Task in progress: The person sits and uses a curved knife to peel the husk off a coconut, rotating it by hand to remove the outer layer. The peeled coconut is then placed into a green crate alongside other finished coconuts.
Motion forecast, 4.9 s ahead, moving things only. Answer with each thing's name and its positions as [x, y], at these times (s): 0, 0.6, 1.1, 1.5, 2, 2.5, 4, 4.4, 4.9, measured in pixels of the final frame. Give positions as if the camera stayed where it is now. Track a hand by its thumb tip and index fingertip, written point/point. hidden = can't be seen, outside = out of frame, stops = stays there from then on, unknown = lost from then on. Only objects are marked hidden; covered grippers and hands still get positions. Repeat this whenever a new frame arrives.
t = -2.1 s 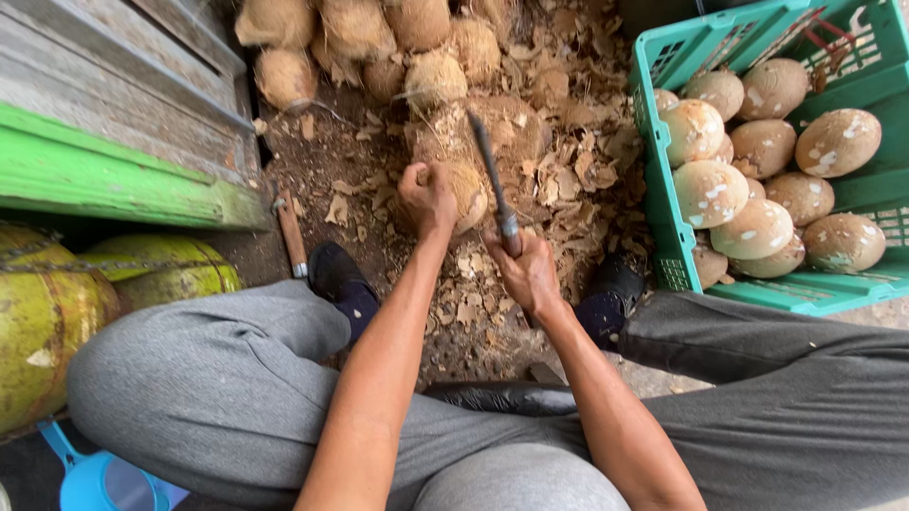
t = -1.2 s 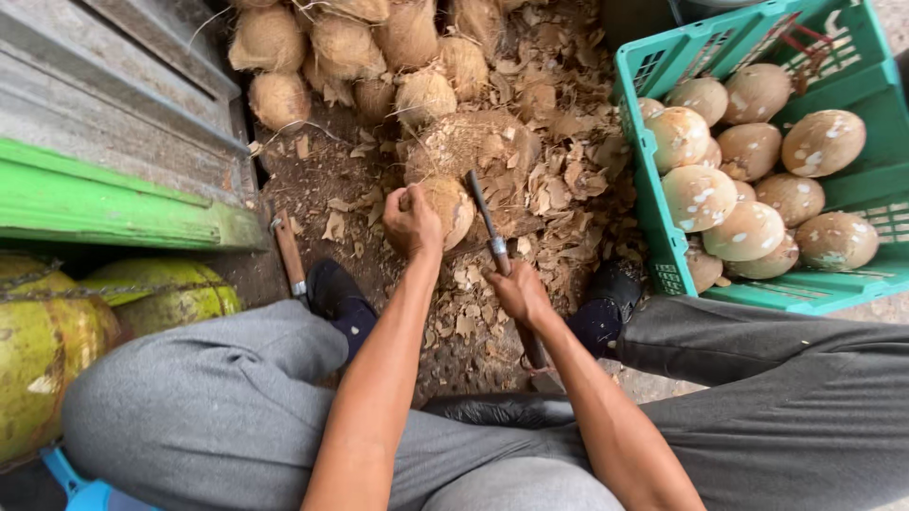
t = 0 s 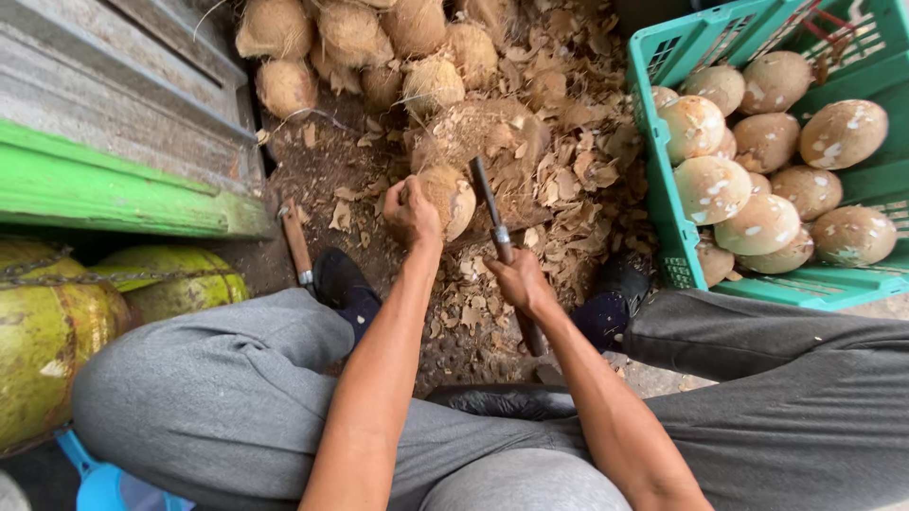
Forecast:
wooden-handled chopping knife: [501, 238] [498, 218] [506, 223] [491, 226] [534, 204] [519, 215] [500, 238] [505, 218] [507, 209]
left hand: [408, 176]/[415, 186] [418, 166]/[423, 173] [396, 168]/[415, 192] [407, 163]/[411, 180] [416, 156]/[421, 178] [421, 159]/[421, 182] [432, 171]/[418, 188] [432, 164]/[424, 172] [425, 149]/[427, 165]
right hand: [490, 260]/[499, 275] [503, 246]/[506, 266] [494, 249]/[512, 273] [488, 245]/[500, 266] [509, 229]/[527, 255] [484, 234]/[497, 256] [486, 262]/[496, 275] [492, 241]/[490, 244] [490, 229]/[509, 252]

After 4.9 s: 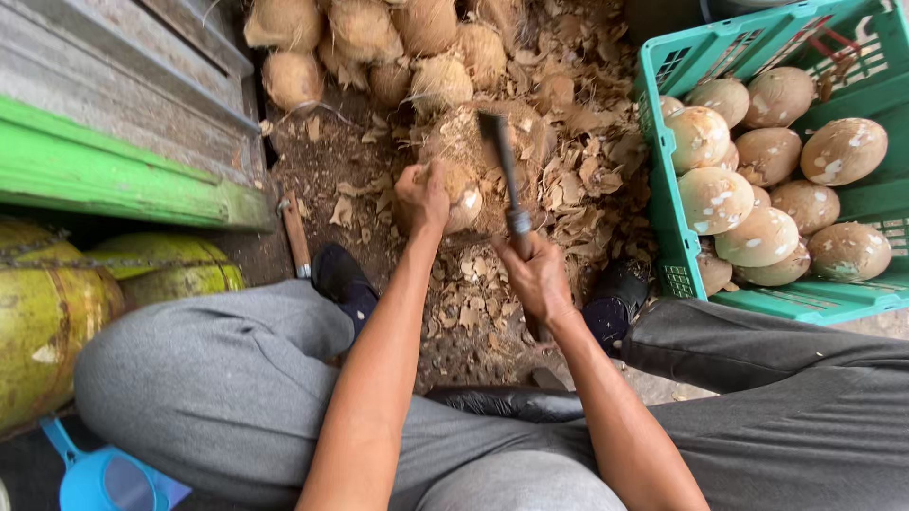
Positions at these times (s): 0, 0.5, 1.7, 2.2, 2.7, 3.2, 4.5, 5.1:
wooden-handled chopping knife: [517, 217] [539, 190] [519, 231] [523, 222] [510, 222] [509, 241] [530, 209] [511, 231]
left hand: [436, 153]/[437, 170] [441, 160]/[436, 171] [452, 164]/[438, 167] [446, 159]/[440, 173] [450, 169]/[436, 179] [444, 161]/[400, 176] [434, 159]/[435, 182] [440, 151]/[435, 169]
right hand: [500, 236]/[517, 260] [510, 231]/[520, 256] [495, 247]/[514, 269] [503, 239]/[515, 263] [498, 247]/[517, 271] [495, 264]/[511, 281] [500, 237]/[508, 262] [494, 250]/[503, 271]

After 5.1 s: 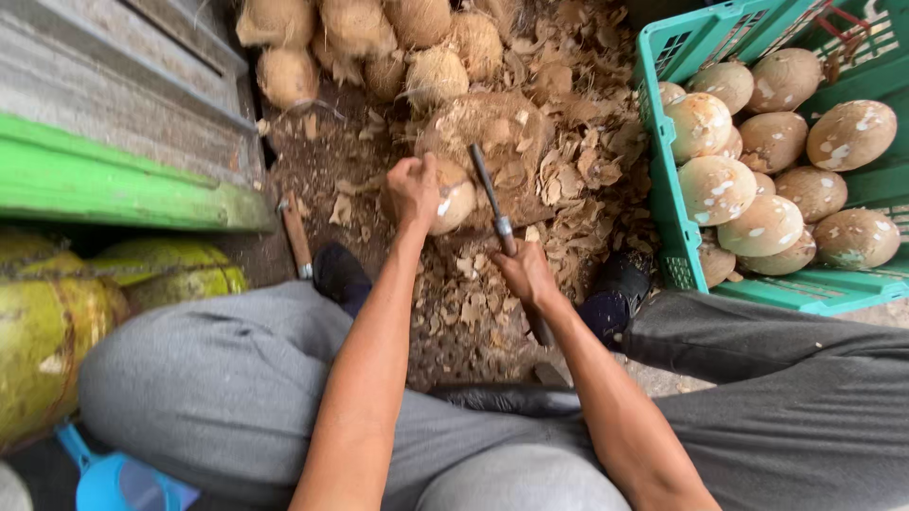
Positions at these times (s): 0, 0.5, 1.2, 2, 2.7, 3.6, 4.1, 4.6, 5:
partly shelled brown coconut: [442, 196] [441, 205] [444, 199] [441, 201] [446, 204] [448, 202] [426, 206] [433, 210] [432, 209]
wooden-handled chopping knife: [504, 230] [519, 232] [531, 214] [528, 222] [542, 213] [517, 224] [492, 246] [504, 231] [502, 229]
left hand: [431, 152]/[427, 170] [449, 175]/[427, 160] [436, 163]/[433, 183] [435, 153]/[415, 161] [439, 163]/[432, 168] [443, 162]/[437, 174] [417, 168]/[414, 183] stops
right hand: [488, 249]/[497, 269] [501, 250]/[511, 258] [494, 233]/[508, 262] [503, 240]/[514, 255] [515, 238]/[525, 265] [493, 239]/[504, 259] [478, 268]/[500, 285] [481, 248]/[501, 275] [480, 249]/[495, 274]

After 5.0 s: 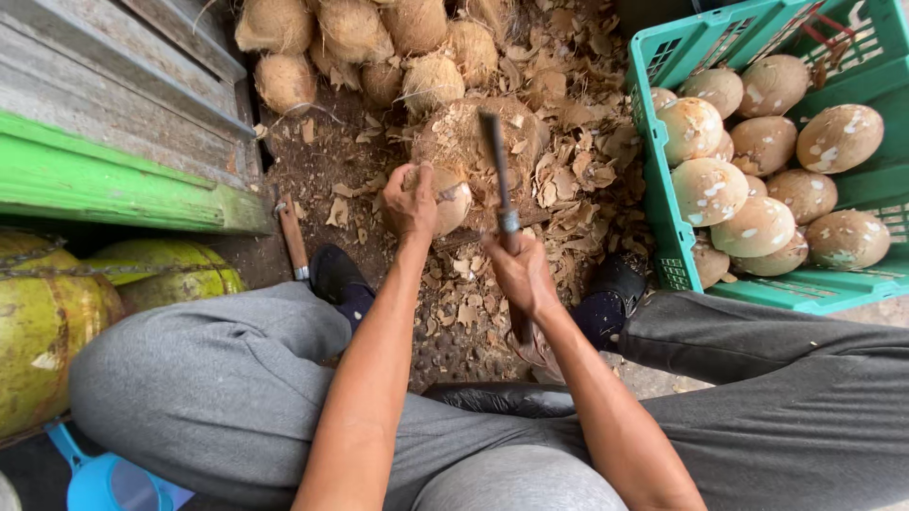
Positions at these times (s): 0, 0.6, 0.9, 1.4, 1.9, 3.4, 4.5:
wooden-handled chopping knife: [507, 217] [505, 232] [490, 218] [494, 222] [510, 212] [528, 205] [504, 216]
left hand: [423, 161]/[419, 168] [414, 161]/[408, 167] [426, 150]/[418, 168] [426, 142]/[424, 157] [426, 140]/[425, 151] [442, 146]/[431, 154] [443, 139]/[440, 150]
right hand: [485, 238]/[500, 263] [490, 251]/[504, 268] [492, 241]/[500, 257] [491, 233]/[505, 257] [496, 230]/[506, 253] [504, 227]/[520, 253] [484, 229]/[500, 254]

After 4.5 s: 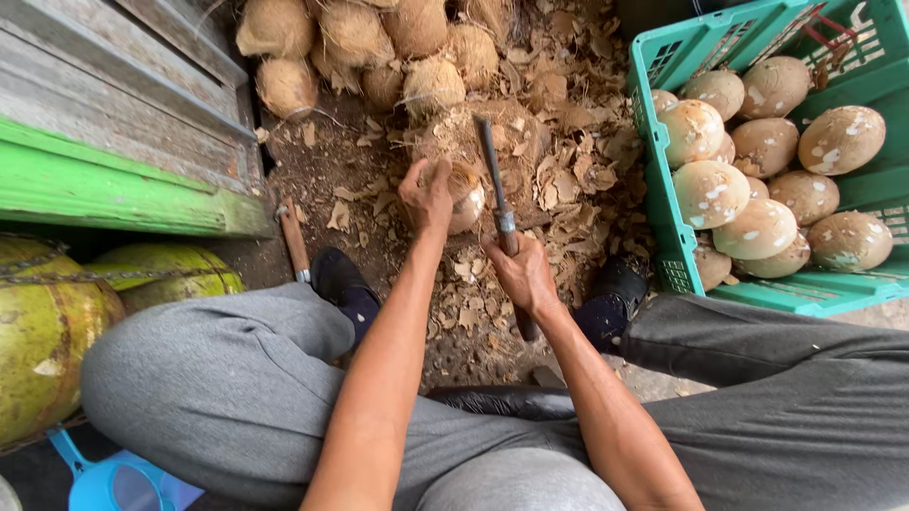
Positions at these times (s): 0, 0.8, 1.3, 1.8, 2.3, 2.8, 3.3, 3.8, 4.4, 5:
wooden-handled chopping knife: [504, 220] [532, 207] [539, 190] [533, 204] [512, 216] [545, 206] [544, 210] [509, 221] [536, 203] [515, 227]
left hand: [443, 144]/[441, 154] [432, 149]/[428, 159] [433, 151]/[435, 170] [435, 147]/[433, 174] [435, 143]/[432, 170] [445, 150]/[445, 160] [442, 144]/[444, 159] [437, 132]/[444, 149] [437, 135]/[436, 163] [441, 139]/[441, 150]
right hand: [484, 233]/[500, 257] [515, 229]/[522, 241] [506, 226]/[516, 252] [500, 219]/[507, 252] [494, 235]/[502, 257] [516, 230]/[528, 258] [501, 225]/[513, 250] [486, 236]/[498, 259] [509, 217]/[518, 240] [492, 241]/[497, 256]

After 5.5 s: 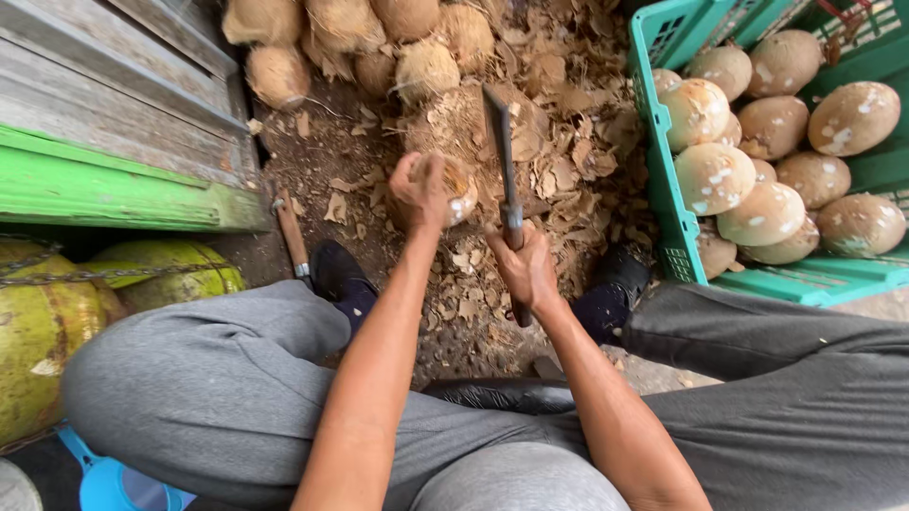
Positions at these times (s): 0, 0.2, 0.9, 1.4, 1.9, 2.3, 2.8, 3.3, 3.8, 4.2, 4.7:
partly shelled brown coconut: [443, 192] [439, 191] [421, 195] [437, 197] [438, 185] [439, 187] [440, 187] [444, 188] [441, 197] [444, 195] [437, 194]
wooden-handled chopping knife: [511, 210] [508, 227] [513, 219] [505, 219] [536, 186] [526, 197] [494, 225] stops
left hand: [433, 147]/[429, 160] [431, 148]/[419, 153] [393, 156]/[401, 175] [428, 151]/[416, 167] [425, 150]/[420, 172] [424, 146]/[425, 173] [430, 147]/[435, 167] [432, 154]/[431, 162] [437, 168]/[433, 169] [426, 168]/[420, 159] [428, 167]/[420, 156]
right hand: [488, 227]/[507, 255] [493, 237]/[502, 262] [493, 238]/[506, 256] [487, 237]/[507, 258] [501, 227]/[511, 252] [490, 231]/[501, 258] [481, 246]/[488, 263] [483, 246]/[498, 264] [485, 243]/[487, 250] [472, 245]/[495, 268] [481, 243]/[488, 260]

